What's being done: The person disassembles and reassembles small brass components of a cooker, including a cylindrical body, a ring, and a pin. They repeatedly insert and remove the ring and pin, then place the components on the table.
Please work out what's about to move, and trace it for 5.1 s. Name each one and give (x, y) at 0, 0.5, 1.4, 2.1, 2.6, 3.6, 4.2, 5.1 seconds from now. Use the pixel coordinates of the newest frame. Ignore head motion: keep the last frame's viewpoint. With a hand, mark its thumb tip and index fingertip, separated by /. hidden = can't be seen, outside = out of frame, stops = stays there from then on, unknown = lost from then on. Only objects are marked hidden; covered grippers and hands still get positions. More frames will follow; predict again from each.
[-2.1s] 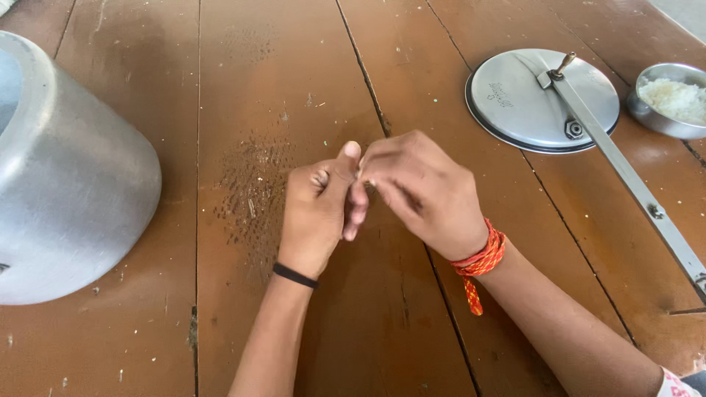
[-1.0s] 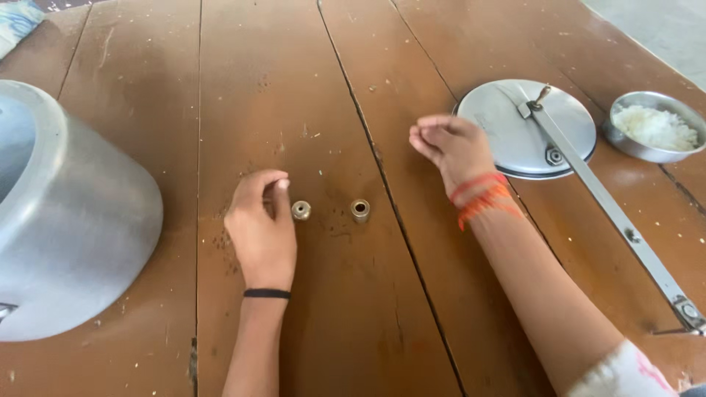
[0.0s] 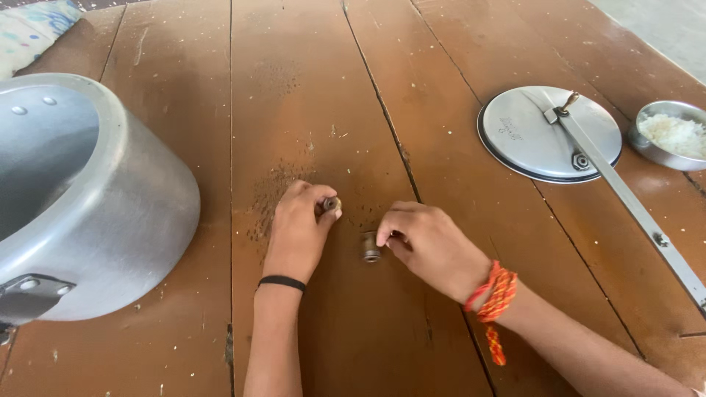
domed brass whistle cap: (331, 205) (325, 188) (345, 178) (383, 194) (382, 195) (377, 185) (384, 184) (392, 186)
cylindrical brass body: (371, 247) (373, 239) (377, 224) (386, 214) (392, 207) (406, 173) (397, 181) hidden
left hand: (336, 211)/(332, 196) (329, 195)/(320, 180) (335, 182)/(344, 164) (378, 209)/(382, 182) (378, 206)/(384, 178) (366, 187)/(378, 166) (381, 195)/(378, 172) (391, 201)/(394, 166)
right hand: (394, 242)/(386, 239) (388, 241)/(373, 230) (377, 223)/(367, 209) (395, 202)/(380, 195) (399, 200)/(382, 199) (408, 192)/(397, 159) (403, 195)/(401, 170) (404, 193)/(395, 159)

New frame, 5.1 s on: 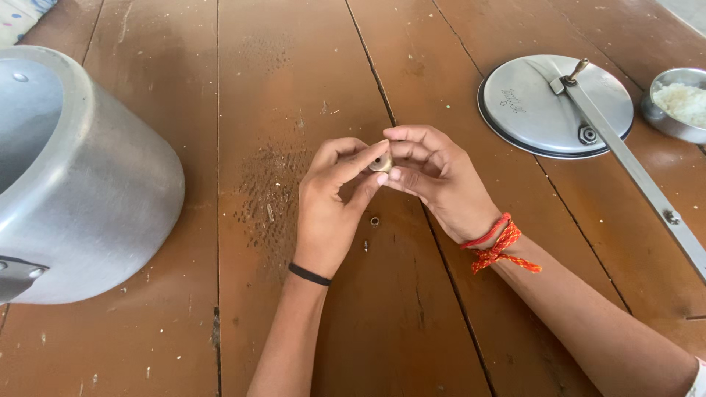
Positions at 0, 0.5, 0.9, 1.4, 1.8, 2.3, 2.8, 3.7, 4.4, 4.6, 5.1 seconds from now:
domed brass whistle cap: (382, 162) (383, 158) (380, 158) (346, 150) (355, 151) (369, 156) (390, 171) (369, 156) (382, 162) (394, 170) (403, 175)
small metal ring: (374, 221) (374, 221) (374, 221) (374, 221) (388, 194) (411, 151) (393, 166) (369, 152) (382, 159) (395, 167) (405, 171)
small metal pin: (365, 245) (365, 245) (365, 245) (365, 245) (365, 245) (365, 245) (365, 245) (365, 245) (417, 146) (411, 150) (407, 162)
left hand: (382, 179)/(384, 141) (387, 176)/(382, 139) (382, 182)/(377, 136) (352, 168)/(327, 110) (354, 167)/(350, 129) (372, 176)/(366, 132) (394, 190)/(384, 137) (368, 172)/(347, 123) (381, 182)/(368, 134) (392, 189)/(382, 140) (395, 192)/(389, 139)
right hand: (396, 171)/(386, 135) (407, 163)/(393, 124) (402, 163)/(387, 133) (389, 201)/(374, 190) (382, 207)/(378, 196) (422, 152)/(407, 144) (401, 168)/(391, 146) (403, 208)/(390, 205) (431, 143)/(424, 139) (423, 148)/(415, 143) (417, 156)/(408, 155)

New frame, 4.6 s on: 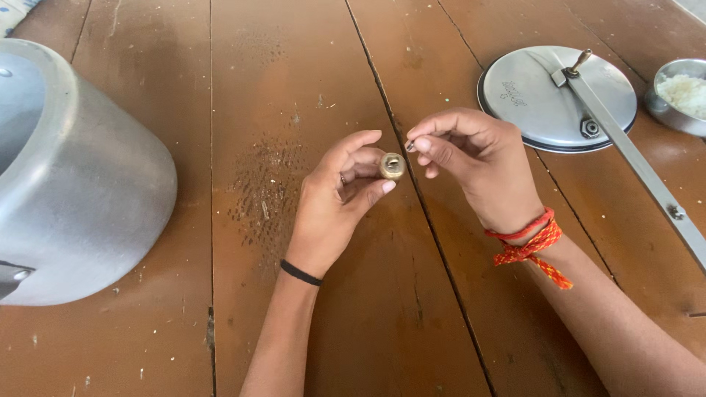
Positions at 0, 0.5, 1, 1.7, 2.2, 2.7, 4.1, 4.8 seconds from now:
left hand: (389, 186)/(379, 135) (393, 189)/(387, 134) (393, 190)/(387, 132) (399, 189)/(391, 136) (398, 192)/(392, 129) (394, 188)/(388, 129) (387, 168)/(398, 142) (373, 161)/(395, 142)
right hand: (422, 143)/(413, 139) (416, 152)/(406, 151) (416, 153)/(407, 153) (416, 152)/(406, 154) (418, 149)/(406, 152) (419, 150)/(409, 154) (410, 154)/(404, 139) (407, 162)/(408, 147)

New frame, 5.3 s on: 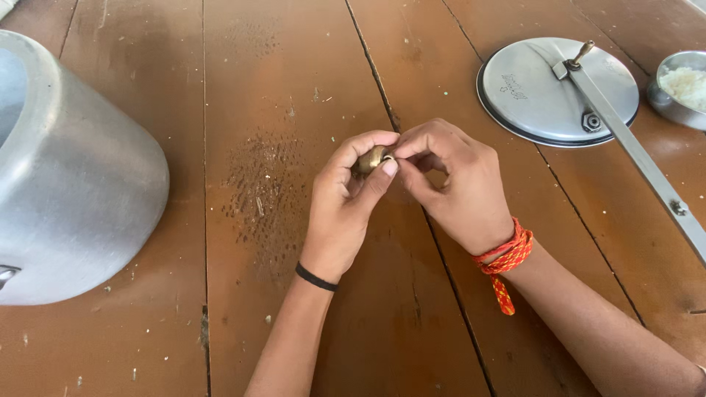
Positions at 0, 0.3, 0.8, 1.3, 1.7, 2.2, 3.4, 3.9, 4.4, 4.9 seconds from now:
domed brass whistle cap: (375, 158) (378, 157) (356, 163) (357, 167) (358, 167) (379, 173) (385, 176) (381, 175) (390, 170) (394, 172)
small metal ring: (388, 158) (393, 176) (401, 207) (401, 207) (402, 206) (395, 164) (390, 167) (385, 166) (392, 167) (395, 167)
small metal pin: hidden hidden hidden hidden hidden (409, 160) hidden hidden (409, 140) (401, 146)
left hand: (393, 166)/(394, 137) (392, 166)/(395, 137) (343, 153)/(359, 141) (348, 158)/(359, 148) (345, 159)/(360, 147) (369, 167)/(388, 156) (374, 164)/(396, 151) (369, 158)/(395, 147) (373, 162)/(399, 149) (378, 162)/(402, 156)
right hand: (402, 163)/(405, 150) (403, 162)/(405, 149) (410, 167)/(408, 160) (413, 182)/(401, 175) (407, 216)/(413, 199) (402, 171)/(401, 154) (403, 167)/(394, 157) (397, 168)/(387, 153) (417, 139)/(405, 124) (418, 157)/(393, 149)

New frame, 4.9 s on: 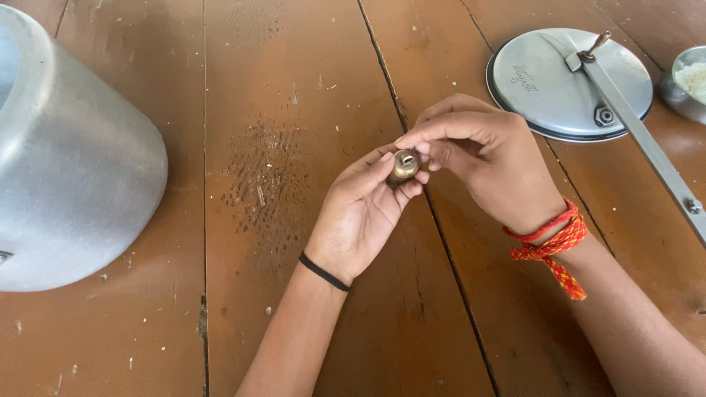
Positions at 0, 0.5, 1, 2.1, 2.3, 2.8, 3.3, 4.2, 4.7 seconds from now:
domed brass whistle cap: (405, 164) (390, 160) (389, 158) (396, 158) (401, 167) (384, 161) (394, 159) (386, 168) (390, 168)
small metal ring: (407, 160) (393, 155) stops
small metal pin: (414, 137) (406, 144) (398, 150) hidden hidden hidden (403, 150) stops
left hand: (389, 153)/(414, 148) (368, 145)/(399, 138) (362, 152)/(393, 139) (377, 149)/(398, 141) (392, 155)/(403, 143) (390, 157)/(391, 145) (389, 150)/(396, 138) (384, 152)/(387, 144) (387, 153)/(398, 139)
right hand: (432, 149)/(406, 140) (422, 149)/(408, 137) (410, 152)/(404, 127) (414, 145)/(399, 135) (411, 149)/(403, 135) (410, 150)/(399, 138) (414, 149)/(410, 136) (405, 159)/(407, 143) (411, 153)/(413, 141)

